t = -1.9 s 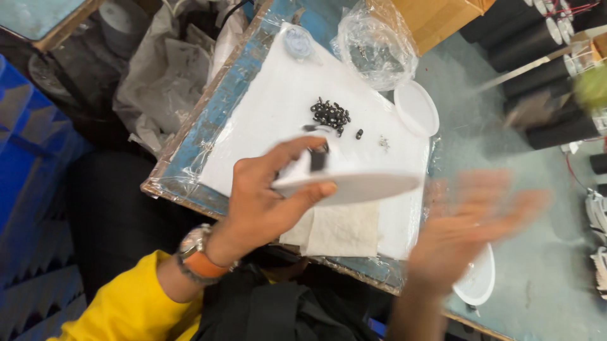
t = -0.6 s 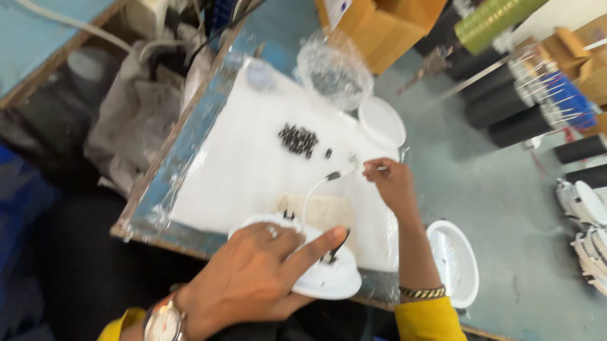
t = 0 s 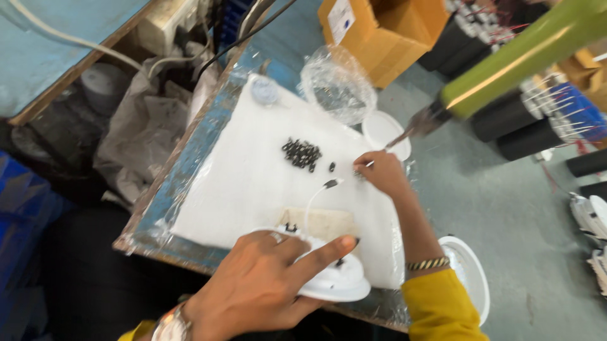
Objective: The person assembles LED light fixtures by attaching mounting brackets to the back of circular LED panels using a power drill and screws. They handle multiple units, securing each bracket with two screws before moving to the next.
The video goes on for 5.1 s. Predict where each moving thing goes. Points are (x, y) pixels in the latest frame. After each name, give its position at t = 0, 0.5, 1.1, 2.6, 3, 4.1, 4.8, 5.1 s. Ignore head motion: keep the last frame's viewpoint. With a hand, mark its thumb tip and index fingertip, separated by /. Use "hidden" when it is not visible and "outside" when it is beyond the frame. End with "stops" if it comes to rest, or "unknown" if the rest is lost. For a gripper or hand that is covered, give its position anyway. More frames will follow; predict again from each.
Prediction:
round white LED light fixture: (313, 265) (312, 267) (314, 268) (307, 267) (308, 266) (305, 253) (308, 263) (321, 242)
green electric screwdriver: (512, 64) hidden hidden hidden (476, 285) (465, 292) (525, 154) (525, 154)
left hand: (324, 301)/(348, 234) (323, 301)/(346, 235) (303, 289)/(337, 235) (334, 292)/(349, 227) (340, 294)/(353, 226) (346, 282)/(364, 226) (304, 302)/(322, 293) (329, 322)/(347, 300)
right hand: (357, 169)/(357, 165) (374, 175)/(373, 176) (331, 284)/(323, 274) unknown

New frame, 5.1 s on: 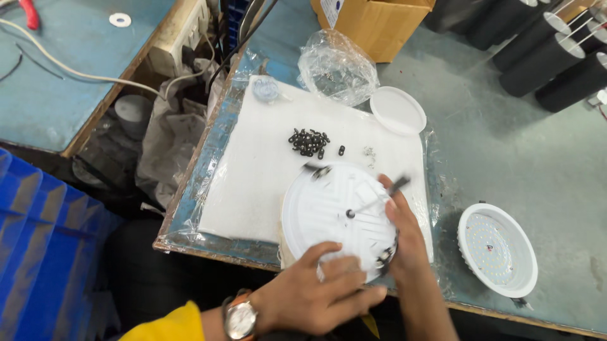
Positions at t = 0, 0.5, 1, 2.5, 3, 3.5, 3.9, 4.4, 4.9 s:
round white LED light fixture: (340, 223) (329, 235) (330, 235) stops
small black cable clip with screw: hidden hidden hidden hidden (332, 150) (348, 206) (342, 240) (340, 236) (348, 237)
left hand: (354, 297)/(369, 274) (320, 285)/(320, 240) (327, 291)/(323, 237) (336, 297)/(340, 243) (336, 299)/(340, 248) (336, 300)/(343, 247) (334, 301)/(346, 253) (333, 291)/(341, 262) (337, 244)/(338, 242)
right hand: (383, 205)/(373, 180) (347, 237)/(348, 223) (341, 220)/(348, 222) (387, 207)/(381, 201) (340, 154)/(335, 149) (355, 203)/(347, 199) (346, 237)/(344, 232) (354, 242)/(342, 233) (370, 231)/(370, 222)

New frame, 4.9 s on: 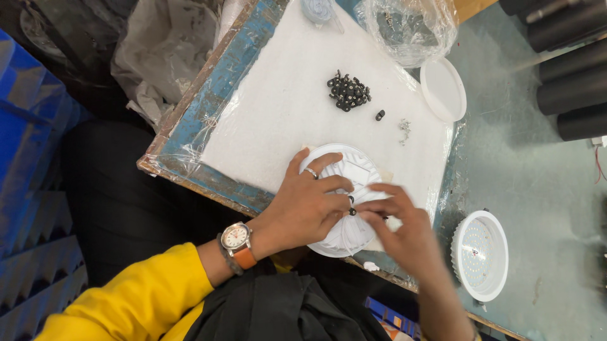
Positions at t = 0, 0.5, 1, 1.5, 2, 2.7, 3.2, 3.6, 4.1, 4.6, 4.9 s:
green electric screwdriver: hidden outside (541, 196) (505, 236) (502, 248) (508, 228) (514, 244) (511, 241) (507, 238) (502, 249) (497, 246)
left hand: (341, 215)/(342, 213) (338, 211)/(335, 209) (340, 215)/(336, 212) (343, 217)/(339, 213) (342, 217)/(341, 213) (344, 212)/(343, 205) (352, 231)/(346, 206) (352, 229)/(346, 208) (355, 230)/(350, 205) (357, 233)/(352, 203) (355, 238)/(357, 198)
right hand: (376, 210)/(379, 201) outside outside outside/(513, 235) outside/(544, 230) outside/(530, 207) outside/(562, 225) outside/(549, 225) outside/(517, 228) (606, 338)/(507, 237) outside/(511, 223)

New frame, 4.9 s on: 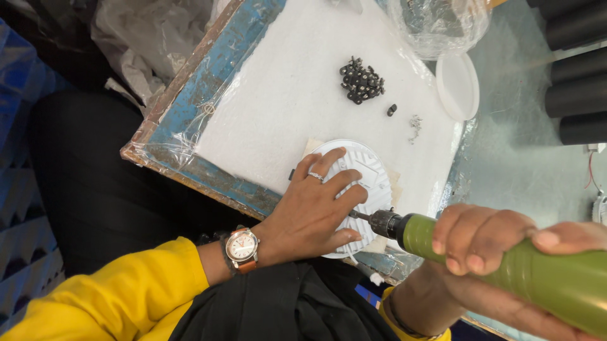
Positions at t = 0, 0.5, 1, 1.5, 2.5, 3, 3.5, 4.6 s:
round white LED light fixture: (345, 198) (344, 196) (349, 197) (345, 205) (23, 233) outside outside hidden
round white LED light fixture: (474, 242) (474, 242) (474, 242) (474, 242) hidden hidden hidden (471, 268)
green electric screwdriver: (503, 260) (521, 250) (510, 262) (467, 280) hidden hidden hidden hidden
right hand: outside/(522, 241) outside/(565, 251) outside/(546, 256) (569, 285)/(509, 285) unknown

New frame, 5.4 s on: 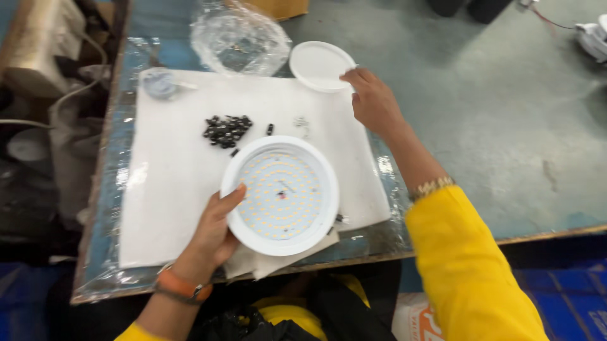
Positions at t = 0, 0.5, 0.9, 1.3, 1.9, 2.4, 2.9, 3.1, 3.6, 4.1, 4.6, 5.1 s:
round white LED light fixture: (281, 195) (283, 192) (260, 190) (206, 191) (281, 181) (280, 179) (279, 170) (277, 170) (267, 174) (277, 186) (239, 227) (236, 221)
round translucent white diffuser cover: (322, 66) (553, 187) (397, 237) (368, 215) (307, 217) (297, 198) (291, 190) (289, 190) (275, 177) (291, 197) hidden hidden
left hand: (240, 184)/(258, 179) (248, 191)/(265, 187) (187, 175)/(226, 170) (119, 201)/(161, 191) (262, 183)/(270, 165) (291, 212)/(273, 167) (282, 193)/(263, 159) (279, 190)/(259, 158) (266, 167)/(256, 151) (281, 207)/(253, 181) (271, 255)/(255, 205) (283, 255)/(252, 171)
right hand: (356, 95)/(342, 78) (541, 173)/(554, 160) (448, 244)/(451, 243) (399, 249)/(400, 255) (353, 226)/(368, 205) (335, 202)/(354, 179) (321, 190)/(338, 168) (320, 191)/(335, 169) (295, 201)/(322, 134) (295, 203)/(330, 162) (288, 252)/(293, 207) (261, 170)/(273, 206)

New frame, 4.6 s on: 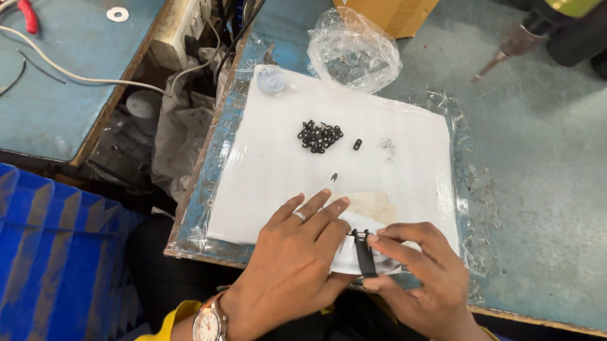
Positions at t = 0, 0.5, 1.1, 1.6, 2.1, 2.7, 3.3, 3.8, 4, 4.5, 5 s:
round white LED light fixture: (349, 254) (340, 244) (317, 242) (316, 244) (324, 251) (334, 246) (338, 240) (344, 236) stops
left hand: (341, 275)/(342, 226) (351, 278)/(348, 193) (317, 266)/(311, 204) (323, 263)/(322, 205) (319, 293)/(333, 240) (344, 285)/(360, 232) (348, 270)/(369, 216) (360, 265)/(375, 207) (361, 264)/(376, 203) (363, 260)/(381, 199) (365, 262)/(380, 200)
right hand: (362, 279)/(375, 237) (347, 189)/(345, 225) (334, 263)/(339, 219) (340, 249)/(346, 224) (340, 153)/(310, 135) (388, 122)/(386, 113) (388, 131)/(392, 130) (407, 241)/(400, 236) (382, 245)/(374, 239) (387, 238)/(381, 234) (569, 55)/(574, 26)

